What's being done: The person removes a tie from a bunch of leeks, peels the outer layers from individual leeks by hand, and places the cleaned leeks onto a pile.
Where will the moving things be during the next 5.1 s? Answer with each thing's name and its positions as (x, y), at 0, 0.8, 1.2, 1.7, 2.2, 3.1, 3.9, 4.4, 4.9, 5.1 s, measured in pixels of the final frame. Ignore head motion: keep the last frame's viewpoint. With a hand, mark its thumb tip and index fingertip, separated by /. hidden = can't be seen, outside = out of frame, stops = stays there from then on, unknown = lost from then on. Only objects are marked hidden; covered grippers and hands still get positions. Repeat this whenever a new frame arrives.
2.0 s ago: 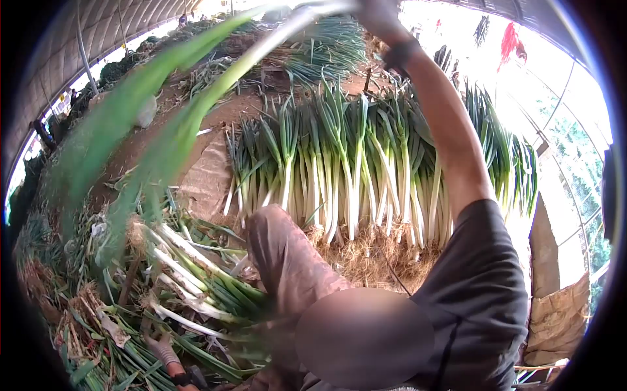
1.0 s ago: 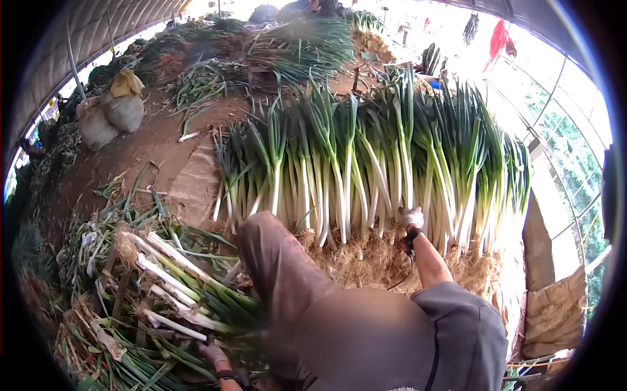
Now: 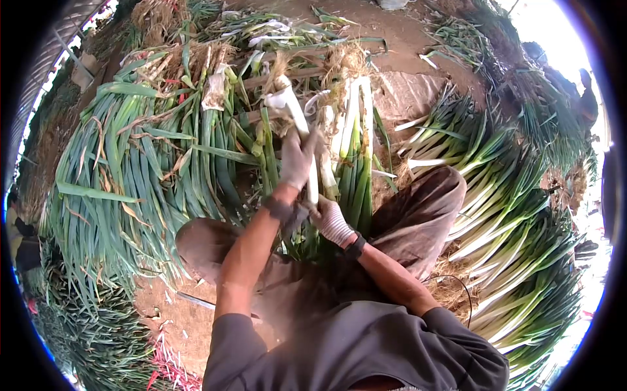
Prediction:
leek with white stalk: (312, 181) (375, 182) (378, 188) (338, 176) (334, 170) (345, 175) (336, 159) (325, 183) (340, 147) (318, 147)
leek with white stalk: (330, 186) (330, 186) (329, 187) (324, 176) (324, 162) (335, 171) (319, 168) (312, 187) (332, 147) (313, 148)
left hand: (313, 130)/(313, 129) (279, 89)/(266, 89) (320, 146)/(314, 136) (325, 147)/(323, 137) (305, 112)/(303, 104) (323, 139)/(316, 125) (313, 101)/(313, 99) (253, 64)/(255, 63) (338, 136)/(334, 126) (331, 124)/(323, 119)
right hand: (305, 204)/(307, 206) (362, 176)/(359, 184) (363, 182)/(360, 188) (334, 159)/(326, 158) (322, 162)/(320, 152) (331, 171)/(327, 169) (321, 154)/(316, 148) (311, 185)/(309, 188) (329, 150)/(326, 146) (339, 157)/(340, 138)

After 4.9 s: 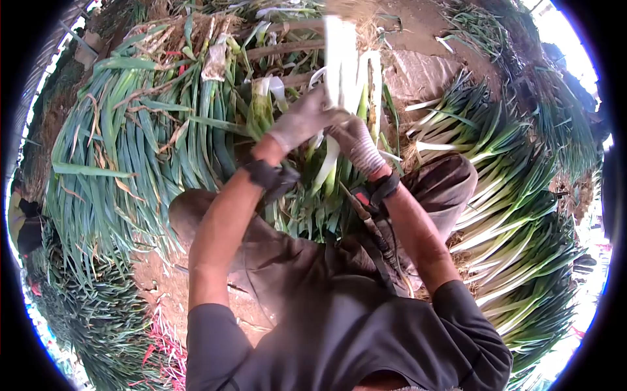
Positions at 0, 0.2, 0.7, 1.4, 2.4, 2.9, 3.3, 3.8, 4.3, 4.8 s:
leek with white stalk: (343, 122) (318, 121) (368, 127) hidden hidden hidden hidden hidden hidden hidden
leek with white stalk: (333, 122) (312, 121) (361, 124) hidden hidden hidden hidden hidden hidden hidden
leek with white stalk: (341, 140) (341, 140) (341, 140) (341, 140) (336, 127) (337, 139) (340, 145) (337, 140) (323, 144) (340, 145)
leek with white stalk: hidden hidden hidden (336, 139) (320, 143) (324, 143) (332, 143) (327, 136) (317, 146) (329, 144)
left hand: (341, 110)/(337, 99) (334, 96)/(325, 91) (394, 132)/(391, 100) (342, 151)/(329, 142) (312, 149)/(313, 153) (317, 151)/(318, 155) (286, 136)/(282, 135) (329, 77)/(321, 47) (288, 45)/(298, 27) (254, 29)/(253, 22)
right hand: (330, 125)/(328, 120) (340, 133)/(344, 112) (417, 69)/(412, 61) (505, 290)/(498, 296) (333, 94)/(335, 101) (331, 102)/(328, 114) (333, 112)/(328, 118) (322, 125)/(323, 138) (307, 131)/(314, 133) (321, 134)/(323, 145)

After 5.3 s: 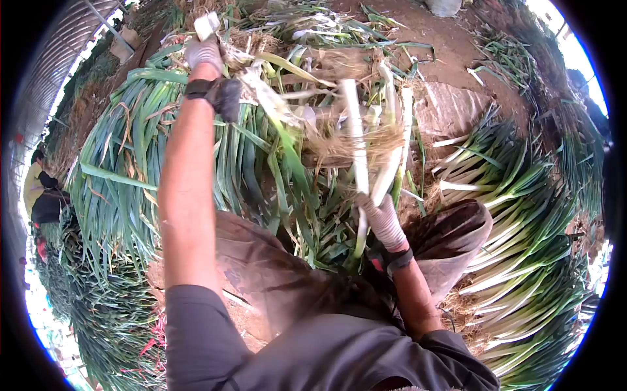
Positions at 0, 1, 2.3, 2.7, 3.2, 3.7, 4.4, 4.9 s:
leek with white stalk: (375, 200) (410, 183) (399, 153) (416, 162) (490, 181) (522, 335) (532, 331) (532, 331)
leek with white stalk: (363, 195) (403, 176) (387, 148) (371, 135) (486, 171) (526, 312) (523, 308) (531, 296)
left hand: (226, 42)/(223, 47) (307, 193)/(304, 191) (401, 118)/(397, 92) (367, 151)/(363, 140) (465, 194)/(475, 168) (358, 186)/(370, 158) (278, 213)/(286, 191) (413, 283)/(419, 267)
right hand: (358, 190)/(355, 201) (402, 170)/(396, 176) (416, 103)/(395, 102) (431, 130)/(455, 109) (545, 189)/(550, 174) (496, 318)/(496, 331) (494, 314)/(493, 321) (512, 304)/(505, 305)

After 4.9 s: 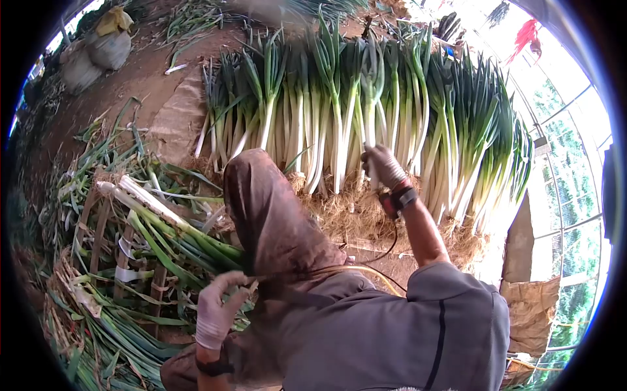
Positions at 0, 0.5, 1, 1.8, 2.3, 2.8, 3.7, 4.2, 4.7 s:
leek with white stalk: (370, 117) (253, 153) (209, 201) (357, 80) hidden hidden hidden hidden hidden
leek with white stalk: (165, 227) (165, 227) (165, 227) (165, 227) (165, 227) (155, 217) (162, 272) (171, 271) (193, 268)
left hand: (250, 293)/(241, 276) (246, 162)/(212, 151) (179, 204)/(181, 209) (122, 268)/(117, 258) (130, 270)/(132, 267) (166, 271)/(166, 270) (99, 287)/(100, 282) (97, 279)/(99, 279) (48, 311)/(53, 317)
right hand: (365, 147)/(364, 153) (297, 229)/(292, 214) (300, 203)/(283, 184) (389, 138)/(386, 132) (306, 138)/(305, 131) (152, 228)/(154, 219) (167, 286)/(168, 283) (177, 282)/(176, 279) (188, 281)/(191, 284)

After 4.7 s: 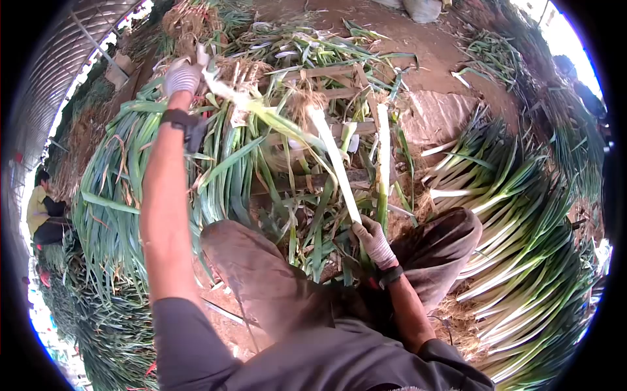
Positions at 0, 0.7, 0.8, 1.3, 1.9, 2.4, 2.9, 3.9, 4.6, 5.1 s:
leek with white stalk: (355, 215) (349, 206) (344, 203) (413, 196) (395, 193) (388, 197) (393, 203) (393, 203) (363, 171) (549, 315)
thick leek with white stalk: (384, 186) (384, 186) (384, 186) (383, 197) (375, 198) (374, 202) (380, 206) (379, 199) (352, 182) (546, 316)
left hand: (213, 67)/(209, 76) (273, 82)/(267, 80) (253, 73)/(246, 73) (385, 144)/(378, 137) (376, 145)/(377, 143) (375, 158)/(380, 149) (362, 151)/(362, 141) (398, 85)/(393, 82) (425, 114)/(416, 99) (302, 134)/(277, 115)
right hand: (353, 223)/(348, 224) (347, 219)/(349, 214) (346, 217)/(347, 211) (399, 193)/(398, 192) (383, 188)/(385, 184) (372, 201)/(373, 193) (373, 201)/(375, 195) (361, 200)/(362, 182) (463, 71)/(434, 27) (588, 247)/(594, 239)

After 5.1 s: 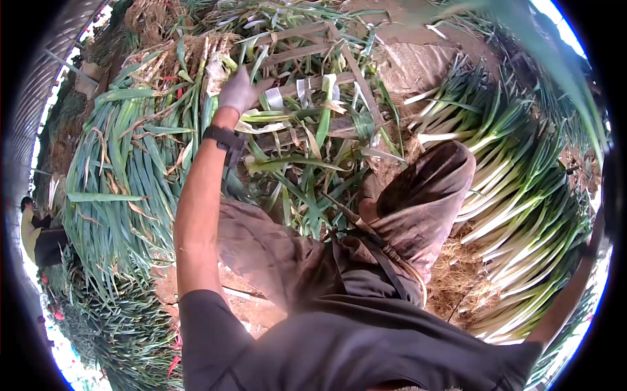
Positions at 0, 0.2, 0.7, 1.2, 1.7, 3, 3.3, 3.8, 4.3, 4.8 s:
leek with white stalk: (557, 251) (565, 266) hidden hidden hidden hidden hidden hidden hidden hidden
thick leek with white stalk: (552, 249) (560, 265) hidden hidden hidden hidden hidden hidden hidden hidden
bunch of leek peelings and leaves: (299, 161) (299, 161) (309, 142) (314, 135) (284, 171) (288, 186) (276, 190) (243, 110) (238, 88) (238, 88)
air nozzle with yellow hose: (364, 227) (364, 227) (364, 227) (364, 227) (364, 227) (364, 227) (364, 227) (364, 227) (349, 203) (310, 167)
left hand: (279, 84)/(251, 71) (268, 124)/(234, 106) (272, 115)/(239, 103) (335, 126)/(327, 111) (277, 211)/(275, 196) (296, 184)/(293, 181) (272, 195)/(265, 195) (223, 125)/(221, 117) (228, 186)/(217, 173) (273, 177)/(272, 169)
right hand: (588, 181)/(592, 174) (548, 277)/(550, 282) (542, 208)/(552, 209) (324, 114)/(339, 110) (312, 148)/(308, 157) (278, 167)/(281, 175) (293, 176)/(295, 173) (352, 141)/(349, 142) (343, 210)/(345, 200) (264, 141)/(276, 133)

